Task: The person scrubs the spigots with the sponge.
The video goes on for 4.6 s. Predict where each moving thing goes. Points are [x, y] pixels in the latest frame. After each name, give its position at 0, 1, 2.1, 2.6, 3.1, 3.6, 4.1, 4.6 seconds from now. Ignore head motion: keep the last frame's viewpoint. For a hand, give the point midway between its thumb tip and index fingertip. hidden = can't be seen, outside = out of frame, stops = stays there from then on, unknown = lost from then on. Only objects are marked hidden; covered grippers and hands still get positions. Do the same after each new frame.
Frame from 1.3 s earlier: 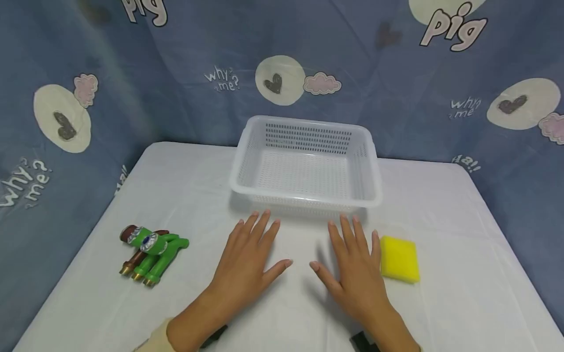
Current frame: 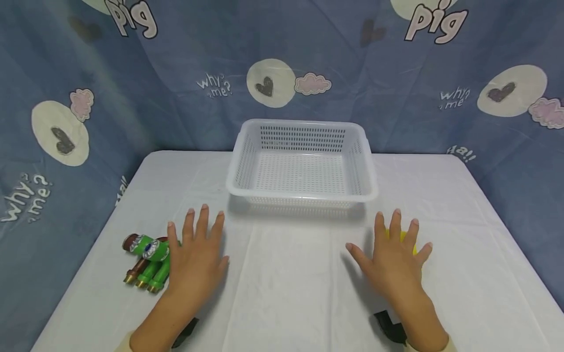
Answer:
yellow sponge: [406, 238] [388, 241] [316, 252] [314, 240] [286, 257] [301, 235] [300, 242] [308, 230]
green spigot: [157, 256] hidden [275, 253] [285, 247] [273, 247] [272, 239] [281, 241] [273, 219]
left hand: [217, 237] [163, 242] [269, 251] [266, 241] [261, 242] [249, 234] [262, 241] [247, 220]
right hand: [354, 228] [376, 243] [290, 268] [304, 245] [293, 264] [311, 240] [300, 251] [310, 235]

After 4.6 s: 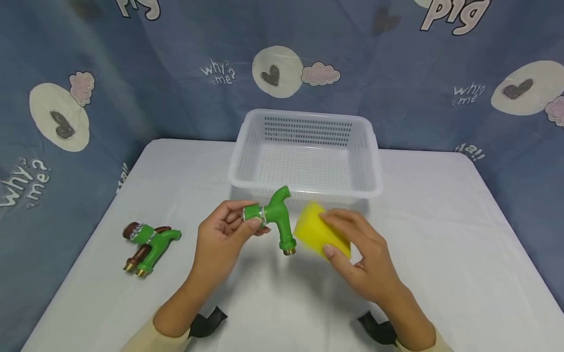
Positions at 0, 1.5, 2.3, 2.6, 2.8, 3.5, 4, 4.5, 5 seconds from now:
yellow sponge: [321, 232] [320, 214] [321, 207] [335, 200] [338, 199] [339, 197] [328, 204] [334, 199] [344, 199]
green spigot: [276, 213] [292, 217] [291, 210] [299, 214] [298, 213] [298, 211] [295, 218] [299, 216] [300, 215]
left hand: [249, 213] [275, 207] [282, 203] [284, 204] [283, 203] [284, 205] [286, 208] stops
right hand: [314, 231] [315, 218] [319, 212] [328, 206] [331, 203] [331, 203] [321, 212] [327, 204] [332, 203]

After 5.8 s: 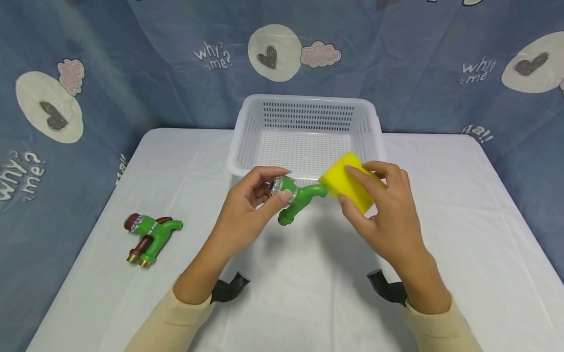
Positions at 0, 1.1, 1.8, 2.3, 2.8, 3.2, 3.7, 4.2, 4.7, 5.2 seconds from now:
yellow sponge: [350, 183] [329, 192] [307, 231] [314, 223] [316, 210] [330, 204] [316, 213] [340, 188] [328, 193] [326, 196]
green spigot: [298, 198] [295, 197] [288, 192] [287, 187] [289, 182] [292, 184] [290, 182] [301, 204] [302, 207] [302, 215]
left hand: [280, 185] [276, 183] [266, 177] [263, 173] [263, 170] [263, 171] [261, 170] [279, 195] [285, 201] [286, 208]
right hand: [339, 185] [319, 195] [301, 231] [308, 228] [309, 212] [320, 204] [310, 211] [333, 188] [320, 197] [322, 200]

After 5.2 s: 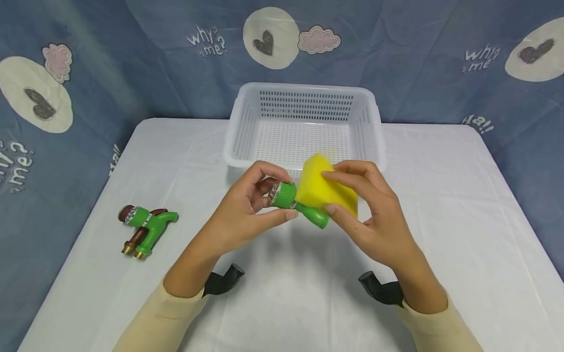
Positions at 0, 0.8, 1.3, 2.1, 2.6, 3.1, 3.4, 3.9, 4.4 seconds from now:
yellow sponge: [323, 187] [333, 181] [326, 187] [331, 186] [328, 194] [333, 188] [330, 192] [329, 198] [324, 199]
green spigot: [299, 206] [303, 207] [304, 216] [301, 220] [299, 228] [298, 219] [298, 222] [294, 204] [287, 195]
right hand: [319, 191] [324, 182] [316, 193] [316, 189] [313, 196] [317, 192] [314, 195] [319, 201] [317, 203]

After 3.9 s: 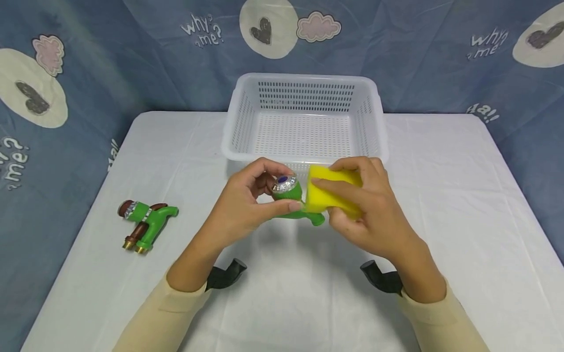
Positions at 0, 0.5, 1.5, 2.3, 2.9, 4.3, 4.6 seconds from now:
yellow sponge: [330, 191] [324, 192] [313, 198] [325, 181] [343, 169] [345, 165] [333, 178]
green spigot: [293, 198] [287, 188] [278, 192] [300, 205] [301, 206] [299, 191] [295, 184]
left hand: [286, 191] [280, 181] [270, 175] [285, 200] [282, 205] [278, 190] [274, 185]
right hand: [319, 194] [317, 196] [307, 199] [317, 183] [330, 173] [337, 167] [327, 172]

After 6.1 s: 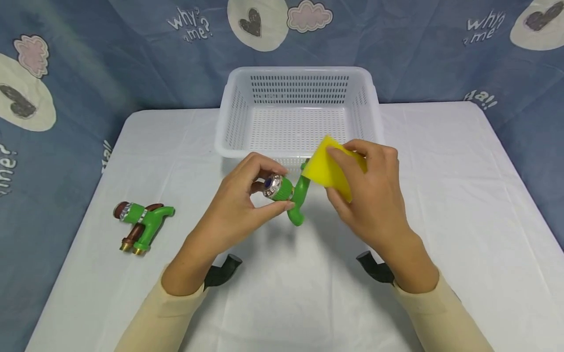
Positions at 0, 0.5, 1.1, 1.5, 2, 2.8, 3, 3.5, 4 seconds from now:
yellow sponge: [330, 168] [324, 173] [339, 163] [337, 165] [346, 164] [341, 176] [335, 185] [337, 199] [341, 196]
green spigot: [293, 195] [291, 192] [297, 193] [293, 191] [292, 189] [287, 185] [286, 183] [281, 182] [281, 181]
left hand: [280, 192] [283, 190] [288, 192] [286, 190] [283, 190] [275, 184] [273, 181] [268, 179] [269, 178]
right hand: [325, 169] [318, 172] [326, 165] [328, 167] [334, 166] [328, 182] [324, 184] [325, 189] [328, 188]

